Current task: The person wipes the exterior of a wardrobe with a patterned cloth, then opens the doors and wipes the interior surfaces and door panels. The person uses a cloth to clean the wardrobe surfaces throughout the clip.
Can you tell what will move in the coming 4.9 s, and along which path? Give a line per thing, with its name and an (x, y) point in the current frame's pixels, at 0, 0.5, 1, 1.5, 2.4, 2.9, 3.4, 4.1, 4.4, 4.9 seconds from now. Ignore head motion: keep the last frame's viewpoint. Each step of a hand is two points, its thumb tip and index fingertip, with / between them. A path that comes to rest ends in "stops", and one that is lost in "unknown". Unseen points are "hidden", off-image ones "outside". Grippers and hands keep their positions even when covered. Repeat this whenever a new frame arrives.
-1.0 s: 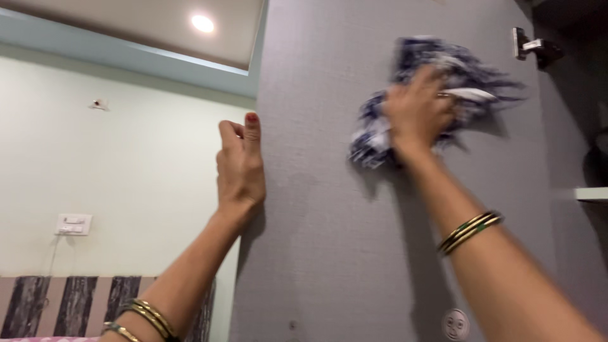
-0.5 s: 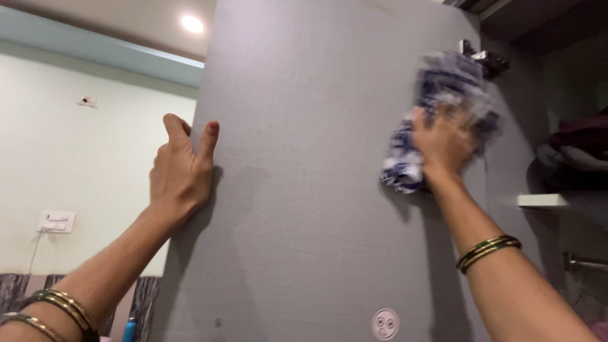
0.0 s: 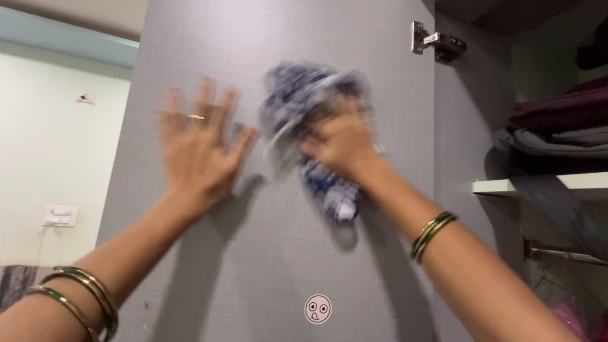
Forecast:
navy and white floral cloth: (315, 128) (370, 225) (434, 187) (462, 149) (410, 158) (386, 280) (309, 246) (209, 233) (281, 112) (215, 146)
grey wardrobe door with sticker: (271, 214) (273, 219) (271, 217) (268, 211) (272, 210) (274, 215) (279, 224) (291, 212) (293, 210) (282, 211)
left hand: (249, 136)/(227, 92) (324, 216)/(310, 137) (329, 229)/(313, 137) (330, 232)/(314, 140) (325, 253)/(317, 150) (290, 262)/(311, 167) (264, 234)/(242, 134) (154, 245)/(125, 176) (155, 260)/(130, 209) (108, 319)/(120, 258)
right hand: (304, 148)/(311, 129) (354, 234)/(357, 196) (400, 194)/(429, 170) (444, 149)/(465, 137) (405, 157)/(426, 126) (373, 271)/(382, 259) (294, 255)/(289, 221) (202, 229)/(180, 201) (229, 112)/(252, 81) (178, 157)/(176, 109)

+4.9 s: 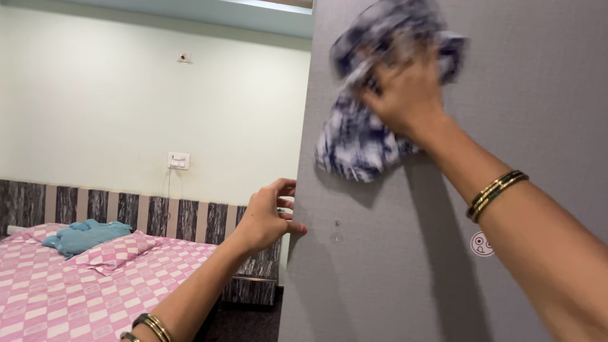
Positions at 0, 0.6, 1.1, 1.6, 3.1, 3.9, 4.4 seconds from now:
navy and white floral cloth: (385, 90) (373, 159) (336, 296) (460, 217) (436, 246) (430, 249) (416, 266)
grey wardrobe door with sticker: (451, 152) (447, 146) (446, 152) (438, 153) (425, 171) (433, 167) (437, 164)
left hand: (304, 231)/(299, 188) (290, 200)/(289, 183) (305, 211)/(290, 188) (340, 242)/(324, 225) (342, 248)/(338, 239) (335, 239)/(333, 235) (328, 238)/(324, 230)
right hand: (347, 102)/(352, 55) (350, 173)/(346, 144) (331, 317)/(312, 297) (428, 222)/(447, 193) (402, 258)/(416, 225) (399, 260)/(407, 228) (398, 278)/(393, 247)

